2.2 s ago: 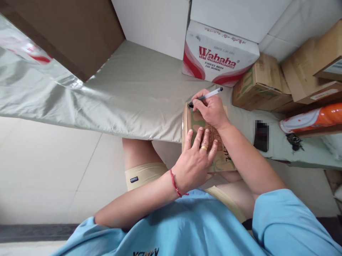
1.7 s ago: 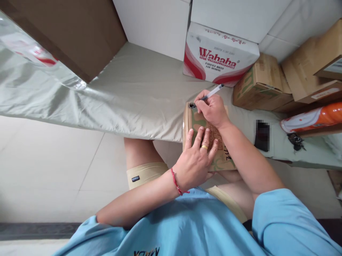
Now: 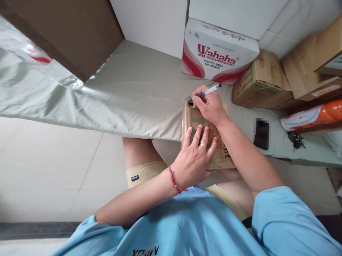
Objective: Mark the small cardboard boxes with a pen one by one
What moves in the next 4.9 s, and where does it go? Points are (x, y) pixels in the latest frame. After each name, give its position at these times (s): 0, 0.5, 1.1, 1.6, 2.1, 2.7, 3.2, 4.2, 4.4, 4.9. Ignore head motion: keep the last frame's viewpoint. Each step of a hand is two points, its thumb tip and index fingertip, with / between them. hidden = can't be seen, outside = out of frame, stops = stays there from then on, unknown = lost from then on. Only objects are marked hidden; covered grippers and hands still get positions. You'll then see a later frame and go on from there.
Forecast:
black and clear pen: (206, 92) (207, 92) (206, 92) (208, 91) (211, 91) (209, 93) (224, 110) (238, 127) stops
black smartphone: (262, 134) (262, 134) (262, 134) (262, 134) (262, 134) (262, 134) (262, 134) (263, 136) (263, 136) (236, 129)
right hand: (193, 97)/(193, 100) (193, 95)/(194, 99) (193, 95)/(195, 99) (197, 95)/(199, 99) (198, 94)/(200, 99) (199, 97)/(202, 102) unknown

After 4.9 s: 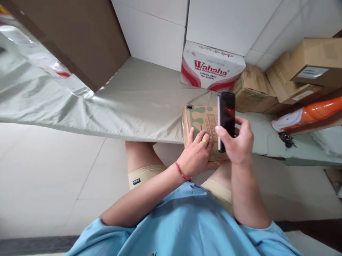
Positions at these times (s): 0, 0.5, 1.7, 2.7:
small cardboard box numbered 2422: (205, 132) (204, 131) (205, 131) (194, 125)
black smartphone: (226, 121) (209, 122) (255, 133) (255, 130)
left hand: (218, 163)/(214, 139) (204, 154)/(195, 129) (179, 146)/(186, 155) unknown
right hand: (218, 126)/(231, 120) (198, 128)/(214, 122) (248, 134)/(261, 132) (205, 158)/(204, 153)

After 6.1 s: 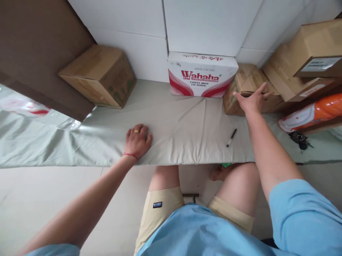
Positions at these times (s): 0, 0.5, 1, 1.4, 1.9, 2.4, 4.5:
small cardboard box with green coconut print: (245, 89) (224, 118) (196, 159) (198, 154) (195, 152) (188, 156) (201, 163)
left hand: (150, 135)/(149, 129) (150, 134)/(150, 129) (148, 166)/(154, 153) (170, 169)/(164, 157) (156, 170)/(159, 160) (141, 182)/(148, 172) (157, 182)/(161, 164)

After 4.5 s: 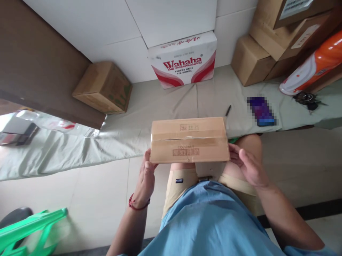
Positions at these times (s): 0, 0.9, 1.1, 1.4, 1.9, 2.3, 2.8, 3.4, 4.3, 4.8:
small cardboard box with green coconut print: (189, 140) (192, 149) (194, 148) (189, 144) (192, 141) (200, 141) (215, 151) (195, 148) (187, 146) (204, 147)
left hand: (153, 160)/(157, 147) (168, 187)/(166, 172) (169, 186)/(166, 173) (143, 190)/(140, 167) (168, 177)/(157, 166) (175, 172)/(166, 161) (177, 171)/(175, 157) (145, 170)/(156, 164) (139, 164)/(156, 156) (174, 191)/(163, 162)
right hand: (240, 150)/(222, 145) (226, 156)/(214, 160) (229, 159)/(219, 158) (232, 164)/(223, 152) (226, 167)/(230, 147) (228, 164)/(233, 150) (262, 154)/(249, 150) (227, 192)/(243, 146) (219, 174)/(224, 145) (263, 150)/(239, 140)

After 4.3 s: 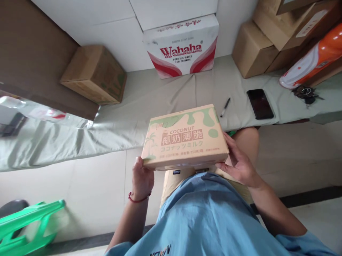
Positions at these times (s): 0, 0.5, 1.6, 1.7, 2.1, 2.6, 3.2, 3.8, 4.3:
black and clear pen: (225, 107) (225, 107) (225, 107) (225, 107) (225, 107) (225, 107) (223, 101) (171, 68) (163, 71)
small cardboard box with green coconut print: (185, 137) (203, 138) (217, 167) (227, 175) (202, 120) (199, 137) (199, 135) stops
left hand: (136, 155)/(153, 147) (172, 180)/(161, 152) (187, 176)/(182, 140) (188, 180)/(180, 135) (193, 145)/(186, 129) (216, 176)/(213, 161) (206, 169)/(212, 160) (207, 164)/(211, 154) (205, 162)/(211, 152)
right hand: (217, 165)/(222, 136) (261, 141)/(237, 132) unknown

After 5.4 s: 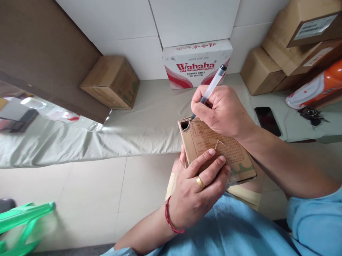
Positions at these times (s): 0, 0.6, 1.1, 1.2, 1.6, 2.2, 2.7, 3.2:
black and clear pen: (208, 92) (203, 99) (215, 92) (245, 78) (247, 101) (248, 113) stops
small cardboard box with green coconut print: (216, 151) (216, 151) (217, 151) (217, 151) (215, 143) (225, 128) (223, 127) hidden
black smartphone: (267, 122) (267, 122) (267, 122) (267, 122) (267, 122) (280, 114) (275, 115) (225, 121)
left hand: (223, 180)/(229, 171) (223, 180)/(229, 171) (223, 180)/(230, 172) (223, 181)/(231, 172) (219, 178)/(229, 165) (230, 163)/(226, 142) (218, 163)/(223, 141) unknown
right hand: (190, 108)/(199, 112) (185, 111)/(190, 117) (191, 101)/(200, 108) (213, 82)/(215, 89) unknown

